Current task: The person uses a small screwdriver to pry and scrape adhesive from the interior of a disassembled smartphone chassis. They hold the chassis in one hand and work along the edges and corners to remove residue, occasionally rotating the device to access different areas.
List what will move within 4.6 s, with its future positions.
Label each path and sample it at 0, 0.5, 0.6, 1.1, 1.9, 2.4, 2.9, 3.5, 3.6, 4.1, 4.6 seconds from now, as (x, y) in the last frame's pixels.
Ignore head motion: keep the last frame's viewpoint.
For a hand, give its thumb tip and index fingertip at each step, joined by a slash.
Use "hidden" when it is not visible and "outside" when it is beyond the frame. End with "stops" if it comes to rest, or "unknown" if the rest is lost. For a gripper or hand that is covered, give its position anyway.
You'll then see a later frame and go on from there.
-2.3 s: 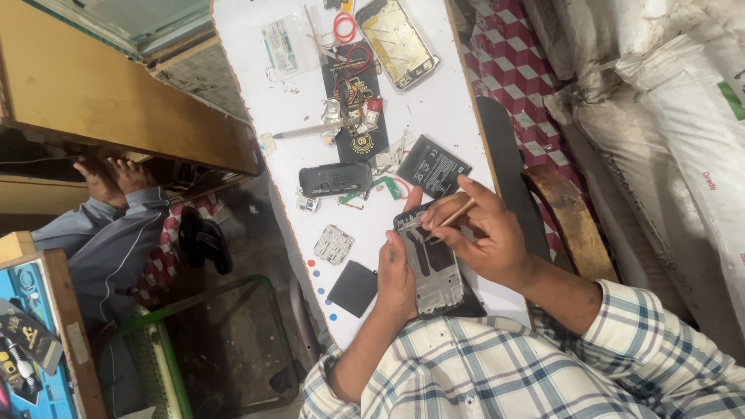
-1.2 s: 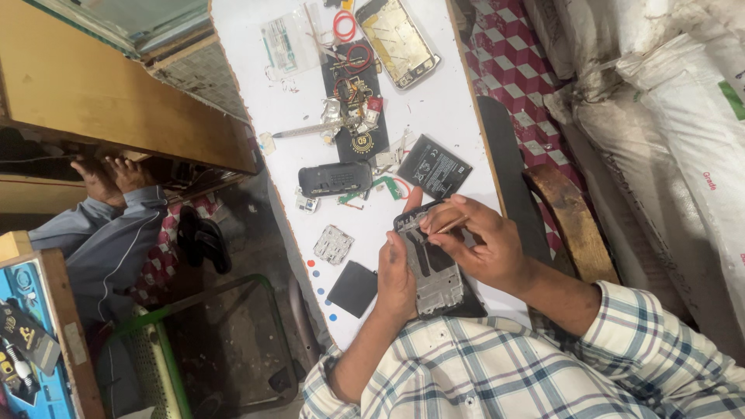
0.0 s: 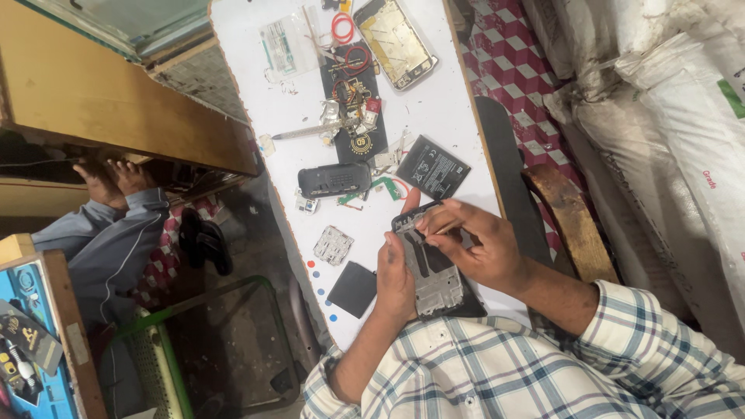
right hand: (434, 242)/(448, 197) (432, 239)/(446, 194) (435, 238)/(449, 190) (434, 238)/(446, 191) (434, 237)/(451, 185) (436, 235)/(456, 187) (438, 234)/(457, 172) (431, 235)/(443, 188) stops

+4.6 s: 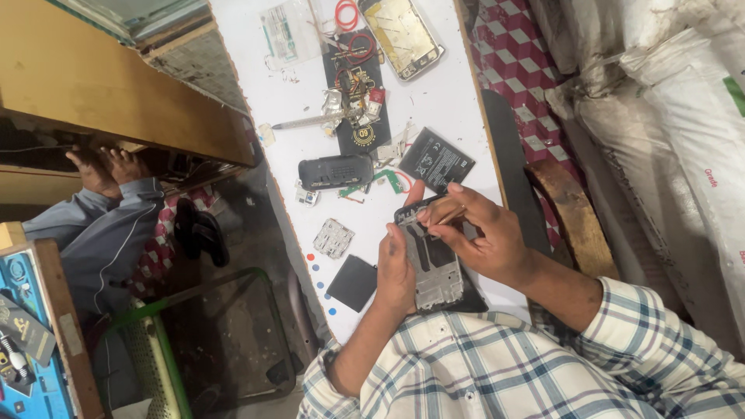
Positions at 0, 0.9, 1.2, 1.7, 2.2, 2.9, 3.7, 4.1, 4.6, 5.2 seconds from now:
black and silver smartphone chassis: (430, 255) (427, 255) (428, 252) (428, 252) (429, 254) (428, 254) (426, 257) (422, 255) (432, 261) (433, 270)
small copper-colored screwdriver: (445, 219) (444, 218) (442, 218) (439, 219) (447, 215) (438, 224) (460, 195) (474, 174) (476, 179) (483, 186)
left hand: (395, 221)/(426, 203) (384, 224)/(416, 197) (386, 222)/(416, 192) (384, 219)/(413, 188) (385, 222)/(415, 191) (386, 223)/(414, 189) (382, 224)/(423, 189) (400, 230)/(416, 211) (411, 224)/(400, 211) (446, 209)/(442, 199)
right hand: (437, 231)/(451, 183) (433, 233)/(443, 178) (434, 232)/(445, 183) (430, 231)/(435, 185) (436, 229)/(452, 169) (431, 238)/(436, 193) (454, 209)/(471, 142) (474, 177)/(480, 122) (488, 179)/(491, 128) (485, 192)/(502, 145)

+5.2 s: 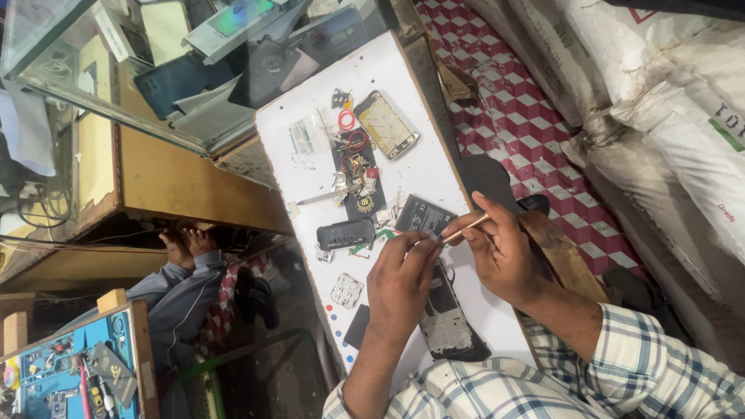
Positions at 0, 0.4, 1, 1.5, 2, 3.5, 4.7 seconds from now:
black and silver smartphone chassis: (443, 312) (443, 312) (443, 312) (443, 312) (443, 312) (443, 311) (433, 280)
small copper-colored screwdriver: (464, 229) (499, 204) (545, 169) (532, 192) (485, 237) (460, 291) (427, 307)
left hand: (437, 251)/(432, 242) (436, 251)/(430, 250) (423, 243)/(393, 205) (407, 324)/(397, 322) (418, 309)/(406, 300) (414, 306)/(420, 309) (399, 291)/(407, 297)
right hand: (468, 234)/(475, 195) (507, 204)/(522, 167) (557, 167)/(577, 144) (536, 175)/(547, 156) (486, 232)/(503, 202) (466, 300)/(465, 285) (443, 318)/(436, 300)

